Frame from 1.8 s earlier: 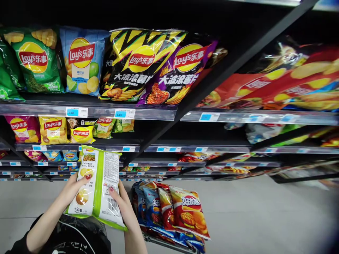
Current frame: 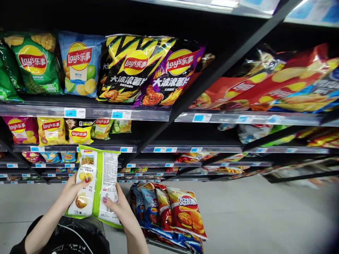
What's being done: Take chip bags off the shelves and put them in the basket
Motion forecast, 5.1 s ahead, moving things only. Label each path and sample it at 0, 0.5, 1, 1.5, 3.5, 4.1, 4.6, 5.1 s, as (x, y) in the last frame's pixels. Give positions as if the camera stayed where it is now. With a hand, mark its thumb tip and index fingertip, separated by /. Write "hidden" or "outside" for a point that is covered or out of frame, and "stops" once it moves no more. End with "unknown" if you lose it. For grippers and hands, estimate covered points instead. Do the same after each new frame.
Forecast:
light green Lay's cucumber chip bag: (97, 186) (97, 188) (106, 168) (100, 181) (124, 132) stops
left hand: (91, 180)/(90, 173) (91, 179)/(92, 175) (93, 184)/(88, 166) (90, 192)/(92, 178) unknown
right hand: (104, 197)/(106, 179) (104, 192)/(104, 180) (101, 187)/(114, 172) (121, 188)/(120, 176) (130, 126)/(128, 126) (105, 126)/(107, 124) (103, 124)/(104, 124) (110, 131)/(117, 133)

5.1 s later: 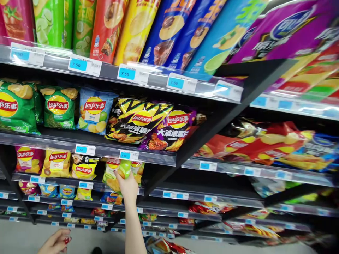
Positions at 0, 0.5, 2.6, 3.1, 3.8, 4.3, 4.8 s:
light green Lay's cucumber chip bag: (117, 174) (93, 219) (97, 238) (102, 236) (99, 241) (108, 241) (114, 217)
left hand: (67, 235)/(70, 232) (78, 224)/(81, 208) (88, 233)/(84, 214) (93, 238)/(87, 209) (90, 230)/(87, 212) outside/(95, 231) (101, 248)/(92, 213)
right hand: (117, 171)/(124, 173) (106, 213)/(104, 210) unknown

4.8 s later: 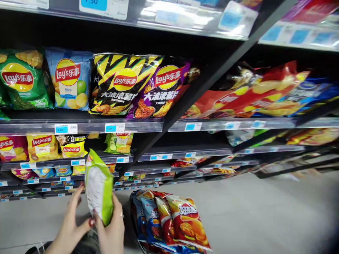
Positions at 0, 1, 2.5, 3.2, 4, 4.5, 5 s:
light green Lay's cucumber chip bag: (99, 188) (84, 205) (130, 153) (133, 142) stops
light green Lay's cucumber chip bag: hidden hidden hidden hidden hidden (101, 144) (111, 182)
left hand: (89, 214)/(81, 187) (70, 214)/(75, 194) (119, 157)/(115, 148) (125, 152)/(118, 143) (72, 208)/(71, 206) (81, 201)/(80, 197) (90, 203)/(93, 190)
right hand: (97, 210)/(109, 192) (112, 162)/(123, 154) (131, 154)/(129, 146) (136, 150)/(141, 143) unknown

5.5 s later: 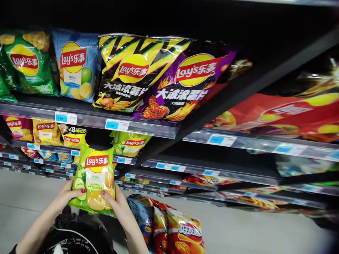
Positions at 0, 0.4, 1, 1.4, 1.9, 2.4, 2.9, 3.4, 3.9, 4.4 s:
light green Lay's cucumber chip bag: (95, 180) (99, 174) (99, 183) (92, 176) (92, 178) (91, 174) (96, 178) (99, 180) stops
left hand: (85, 189)/(87, 177) (93, 197)/(86, 173) (83, 188)/(88, 176) (82, 179)/(83, 171) (83, 180)/(85, 175) (81, 178)/(82, 171) (87, 179)/(88, 176) (89, 181)/(89, 175) (89, 183)/(89, 175) (89, 185)/(90, 177)
right hand: (103, 189)/(103, 179) (96, 195)/(108, 175) (112, 180)/(105, 174) (103, 185)/(102, 170) (103, 184)/(102, 172) (106, 184)/(105, 172) (107, 188)/(105, 179) (118, 188)/(113, 180) (118, 191)/(114, 180) (118, 196)/(114, 182)

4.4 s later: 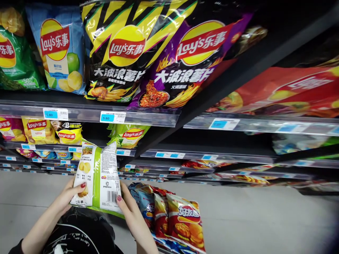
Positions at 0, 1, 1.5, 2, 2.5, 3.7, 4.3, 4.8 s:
light green Lay's cucumber chip bag: (98, 179) (98, 178) (100, 173) (94, 183) (98, 183) (90, 181) (88, 183) (87, 193)
left hand: (87, 184)/(88, 175) (88, 180)/(91, 175) (91, 185)/(94, 171) (76, 188)/(88, 191) (92, 202)/(94, 176) (79, 194)/(80, 170) (82, 188)/(85, 174) (77, 188)/(87, 185)
right hand: (117, 193)/(113, 178) (109, 207)/(110, 176) (104, 206)/(100, 179) (114, 200)/(114, 177) (101, 194)/(106, 179) (94, 189)/(103, 170) (95, 183)/(98, 172) (97, 183)/(86, 188)

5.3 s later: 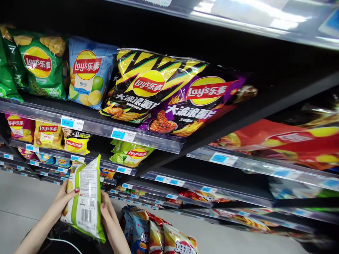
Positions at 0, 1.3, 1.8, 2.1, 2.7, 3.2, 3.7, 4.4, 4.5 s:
light green Lay's cucumber chip bag: (85, 198) (94, 195) (98, 196) (96, 197) (97, 196) (96, 195) (94, 195) (88, 190) (90, 193)
left hand: (79, 188)/(76, 179) (86, 199)/(86, 184) (85, 209)/(85, 184) (84, 213)/(84, 184) (83, 211)/(84, 184) (85, 208)/(85, 184) (87, 197)/(86, 183) (83, 193)/(82, 181) (83, 195)/(82, 182)
right hand: (100, 201)/(95, 189) (104, 206)/(102, 187) (106, 221)/(105, 191) (105, 224)/(105, 192) (105, 223)/(104, 191) (104, 218)/(103, 191) (106, 204)/(104, 187) unknown

